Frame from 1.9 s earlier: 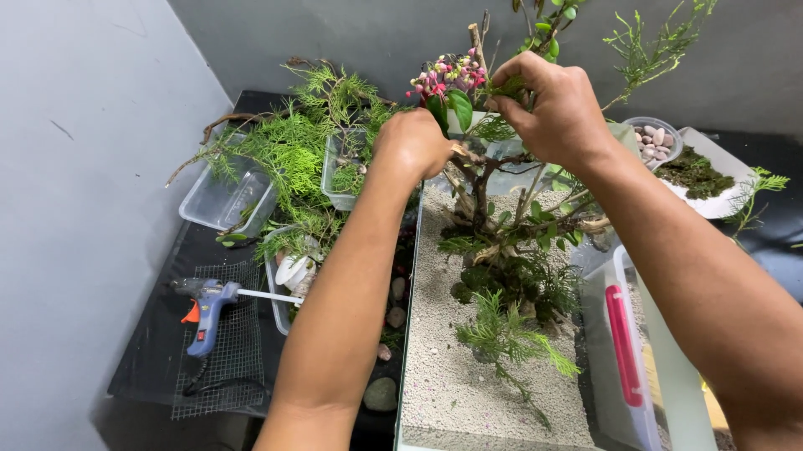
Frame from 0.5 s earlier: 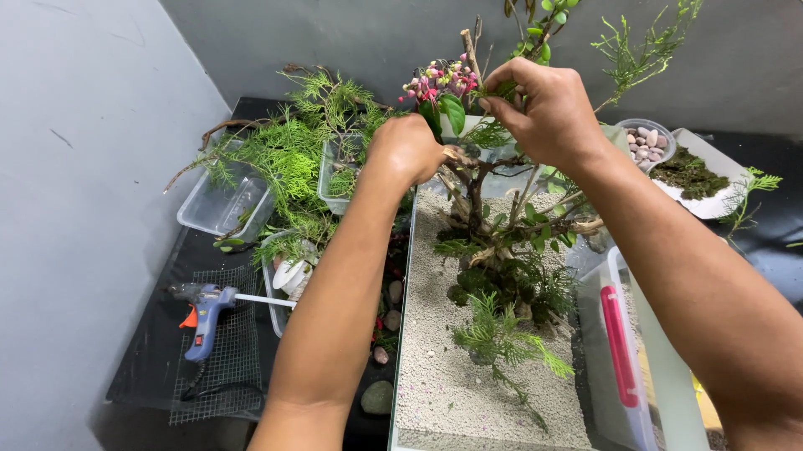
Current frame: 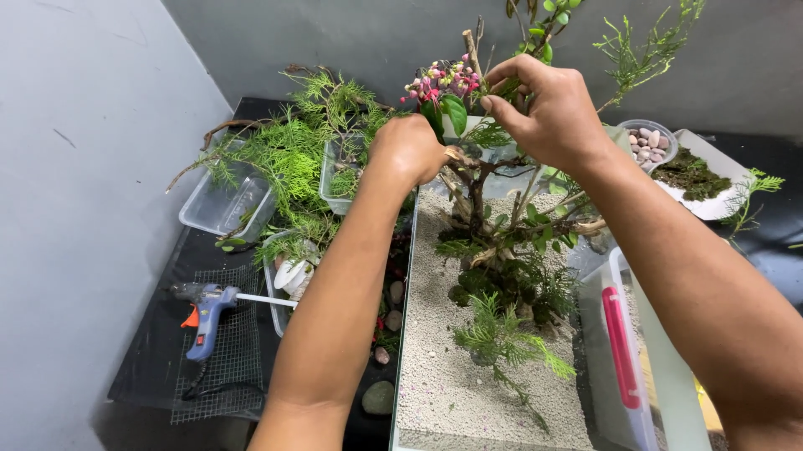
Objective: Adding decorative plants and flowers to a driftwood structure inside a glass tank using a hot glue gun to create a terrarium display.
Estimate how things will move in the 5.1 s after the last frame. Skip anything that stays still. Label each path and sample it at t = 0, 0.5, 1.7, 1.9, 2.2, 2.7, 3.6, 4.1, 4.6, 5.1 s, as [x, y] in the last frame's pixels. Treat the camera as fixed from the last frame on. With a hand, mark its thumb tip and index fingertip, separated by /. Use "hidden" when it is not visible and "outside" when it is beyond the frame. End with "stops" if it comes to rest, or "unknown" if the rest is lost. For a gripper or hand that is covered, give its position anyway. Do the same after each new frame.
left hand: [434, 156]/[423, 157] [418, 159]/[426, 162] [425, 158]/[426, 160] [420, 158]/[426, 160] [416, 156]/[424, 157] [424, 148]/[425, 155] [427, 147]/[424, 155] [434, 153]/[426, 158] [454, 156]/[432, 150] [415, 164]/[419, 127]
right hand: [483, 100]/[487, 86] [505, 103]/[498, 60] [495, 106]/[498, 52] [486, 109]/[493, 54] [491, 101]/[494, 49] [494, 99]/[494, 51] stops

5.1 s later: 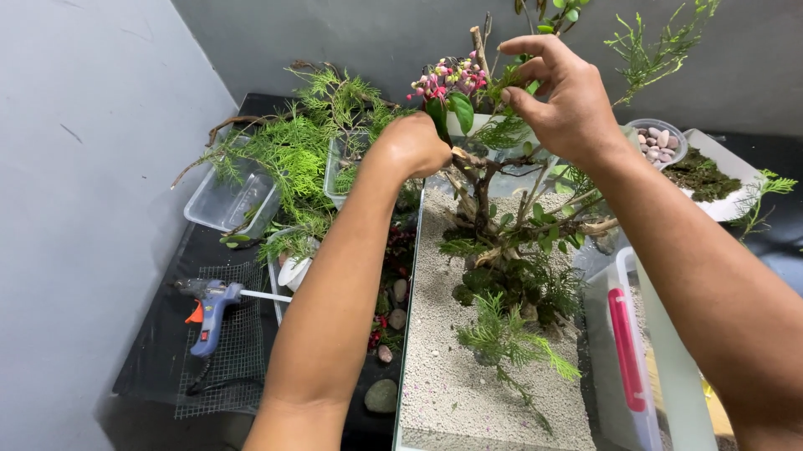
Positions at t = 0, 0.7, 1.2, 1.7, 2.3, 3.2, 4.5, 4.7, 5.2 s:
left hand: [421, 162]/[425, 125] [435, 159]/[431, 158] [437, 163]/[433, 168] [436, 155]/[426, 128] [425, 157]/[431, 159] [478, 148]/[425, 148] [477, 147]/[425, 135] stops
right hand: [505, 92]/[505, 52] [505, 92]/[505, 52] [506, 94]/[505, 52] [506, 93]/[504, 54] [504, 94]/[503, 53] [502, 93]/[503, 52] [522, 79]/[519, 42] [519, 84]/[515, 45] [530, 71]/[529, 33]

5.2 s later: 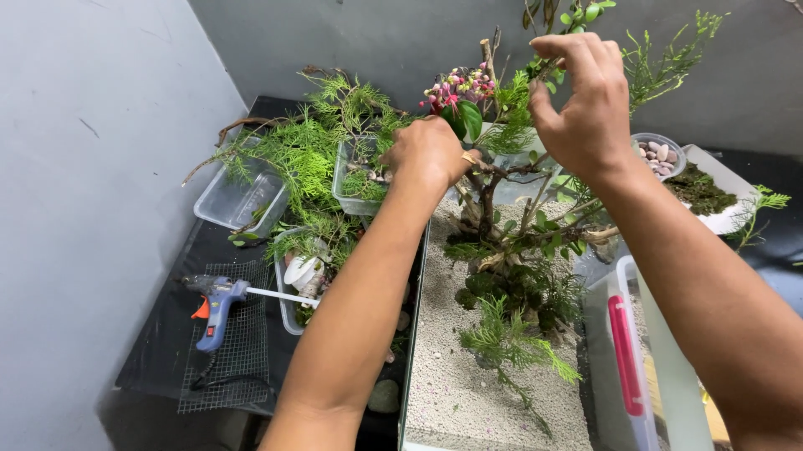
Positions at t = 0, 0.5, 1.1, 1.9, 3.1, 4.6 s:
left hand: [484, 153]/[434, 145] [481, 152]/[439, 152] [485, 153]/[436, 152] [484, 154]/[436, 160] [483, 155]/[433, 154] [482, 153]/[432, 161]
right hand: [538, 83]/[538, 47] [567, 71]/[550, 49] [514, 321]/[508, 306] [597, 261]/[592, 250] [590, 357]/[583, 337] [706, 297]/[712, 281]

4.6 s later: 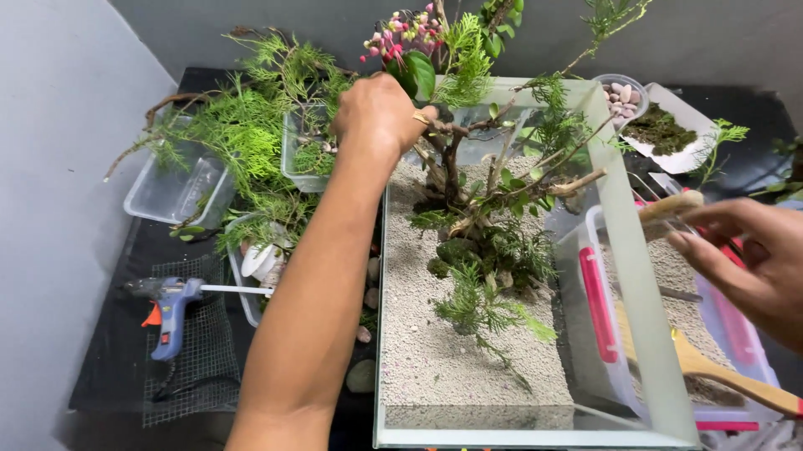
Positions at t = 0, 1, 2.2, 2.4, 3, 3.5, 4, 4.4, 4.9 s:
metal spoon: [679, 294] [679, 294] [677, 269] [678, 258] [664, 274] [681, 278] [689, 288] [681, 303] [681, 303]
right hand: [673, 240]/[678, 223] [666, 291]/[671, 281] [706, 261]/[693, 254] [713, 259]/[708, 250] [680, 276]/[672, 264] [713, 269]/[699, 264] [724, 251]/[732, 254] [546, 84]/[561, 59] [451, 52]/outside

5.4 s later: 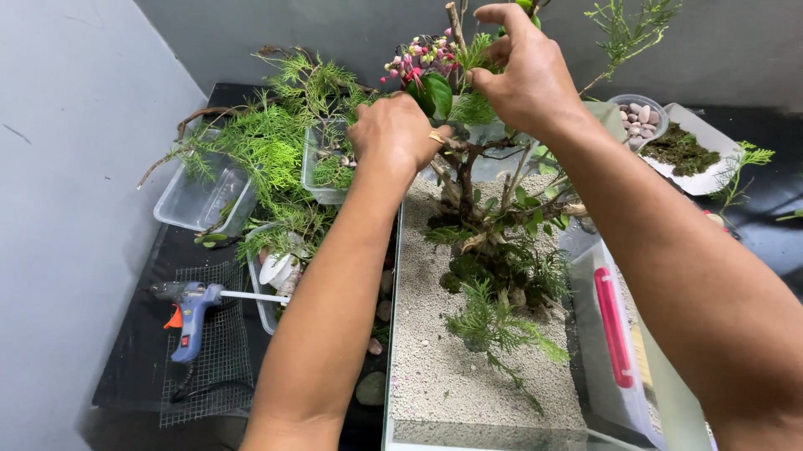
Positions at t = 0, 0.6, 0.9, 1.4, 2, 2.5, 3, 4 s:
left hand: [455, 129]/[404, 133] [463, 125]/[407, 113] [439, 131]/[408, 113] [431, 131]/[392, 98] [346, 145]/[357, 171] [274, 242]/[284, 232] [199, 288]/[206, 292] [359, 231]/[351, 244]
right hand: [474, 74]/[478, 17] [466, 78]/[472, 22] [469, 68]/[481, 17] outside [508, 38]/[543, 120] [564, 244]/[562, 241] [605, 252]/[573, 201] [563, 258]/[552, 217]

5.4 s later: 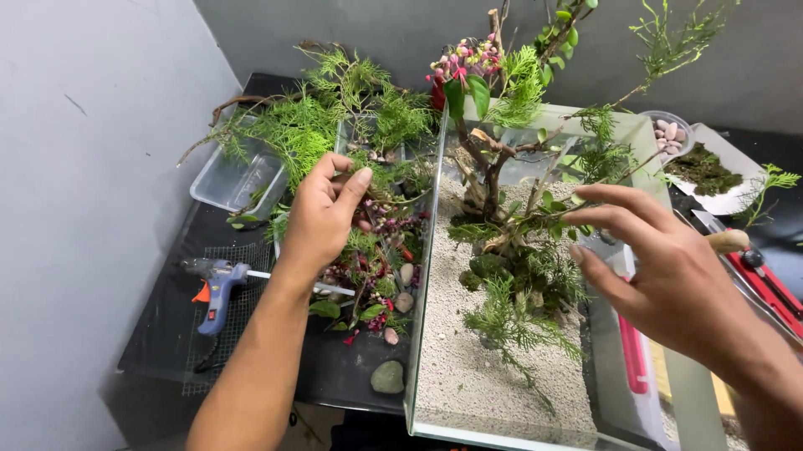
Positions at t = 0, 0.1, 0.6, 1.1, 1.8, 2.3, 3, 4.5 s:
small pink and purple bud cluster: [386, 222] [389, 215] [379, 206] [384, 209] [366, 185] [302, 184] [404, 187] [524, 232]
left hand: [368, 173]/[361, 184] [368, 167]/[363, 178] [361, 159]/[357, 171] [394, 200]/[367, 131] [364, 186]/[340, 130] [291, 177]/[250, 132] [385, 169]/[350, 123] [511, 236]/[505, 232]
right hand: [576, 258]/[566, 223] [551, 242]/[538, 213] [427, 185]/[434, 185] [436, 161]/[455, 185] [442, 158]/[456, 176] [416, 159]/[439, 182] [446, 215]/[441, 210] [541, 256]/[522, 224]

